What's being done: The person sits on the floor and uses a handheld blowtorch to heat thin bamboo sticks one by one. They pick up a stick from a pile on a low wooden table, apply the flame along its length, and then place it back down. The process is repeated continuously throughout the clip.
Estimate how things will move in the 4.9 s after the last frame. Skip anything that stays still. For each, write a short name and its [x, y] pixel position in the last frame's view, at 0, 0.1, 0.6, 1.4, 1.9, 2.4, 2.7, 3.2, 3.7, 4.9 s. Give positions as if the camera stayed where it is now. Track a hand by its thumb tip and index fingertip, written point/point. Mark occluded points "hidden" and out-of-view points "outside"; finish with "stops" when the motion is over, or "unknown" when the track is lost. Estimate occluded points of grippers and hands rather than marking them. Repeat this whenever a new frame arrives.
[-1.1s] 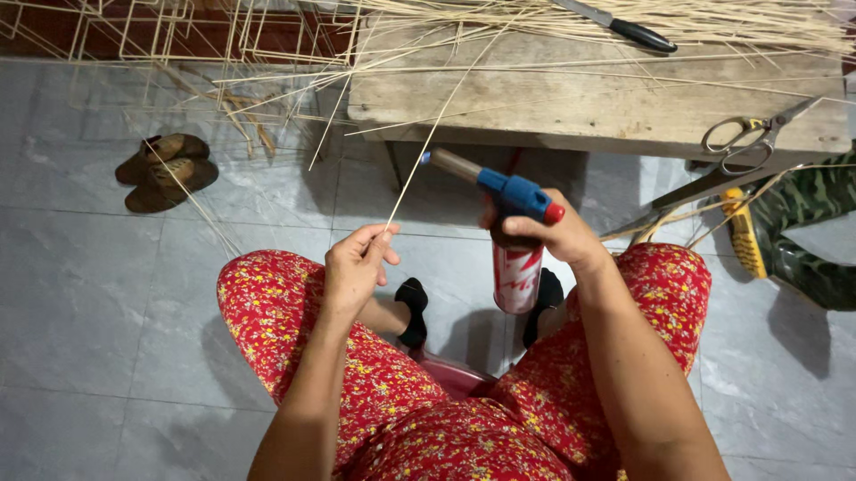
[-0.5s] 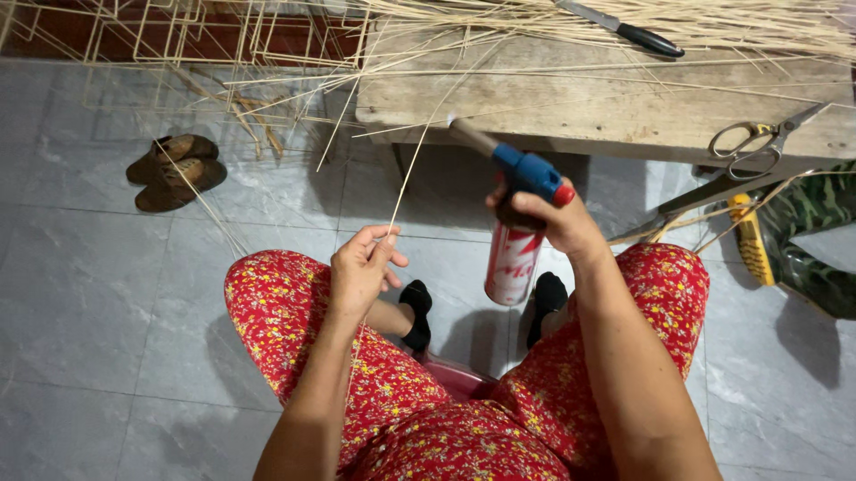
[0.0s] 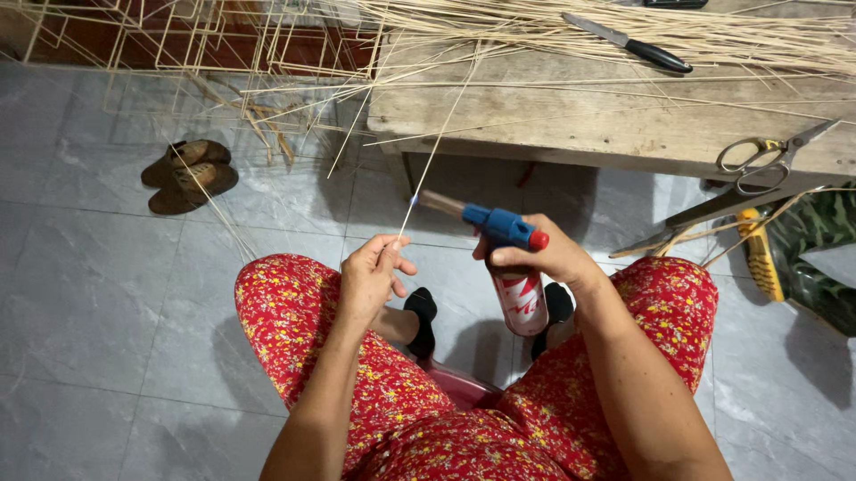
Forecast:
blue blowtorch on red and white gas canister: [511, 257] [514, 248] [514, 262] [517, 232] [523, 208] [516, 227] [526, 252] [525, 254] [533, 218] [511, 253]
thin bamboo stick: [439, 136] [436, 133] [437, 129] [473, 129] [529, 150] [475, 147] [475, 111] [476, 111] [477, 114] [450, 124]
left hand: [398, 244]/[408, 240] [398, 243]/[408, 239] [398, 242]/[407, 240] [427, 248]/[440, 244] [438, 279]/[446, 267] [402, 263]/[410, 260] [401, 243]/[406, 241] [402, 243]/[406, 240] [401, 247]/[407, 243] [383, 265]/[390, 261]
right hand: [494, 260]/[482, 245] [498, 245]/[487, 231] [498, 262]/[486, 248] [513, 227]/[497, 194] [517, 195]/[508, 172] [507, 225]/[491, 195] [508, 258]/[498, 240] [505, 258]/[497, 244] [520, 205]/[516, 195] [495, 261]/[479, 237]

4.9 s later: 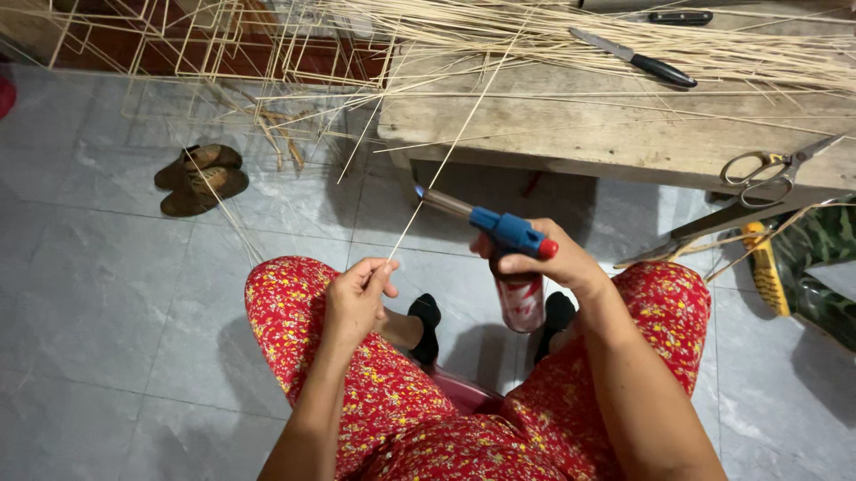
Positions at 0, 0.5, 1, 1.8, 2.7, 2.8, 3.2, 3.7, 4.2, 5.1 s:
blue blowtorch on red and white gas canister: [516, 262] [520, 261] [513, 270] [497, 281] [489, 268] [493, 262] [482, 293] [483, 288] [496, 250] [507, 210]
thin bamboo stick: [460, 132] [459, 131] [468, 124] [456, 107] [434, 113] [444, 114] [409, 118] [411, 111] [432, 108] [498, 190]
left hand: [389, 269]/[396, 266] [390, 265]/[397, 262] [393, 263]/[400, 257] [389, 248]/[397, 230] [377, 256]/[391, 242] [380, 255]/[391, 238] [373, 253]/[385, 234] [374, 249]/[386, 243] [372, 263]/[384, 257] [345, 336]/[361, 333]
right hand: [500, 269]/[485, 245] [501, 263]/[492, 246] [496, 277]/[486, 257] [485, 285]/[478, 260] [478, 268]/[470, 238] [482, 259]/[476, 232] [470, 305]/[461, 276] [471, 297]/[461, 269] [489, 243]/[481, 223] [505, 198]/[491, 176]

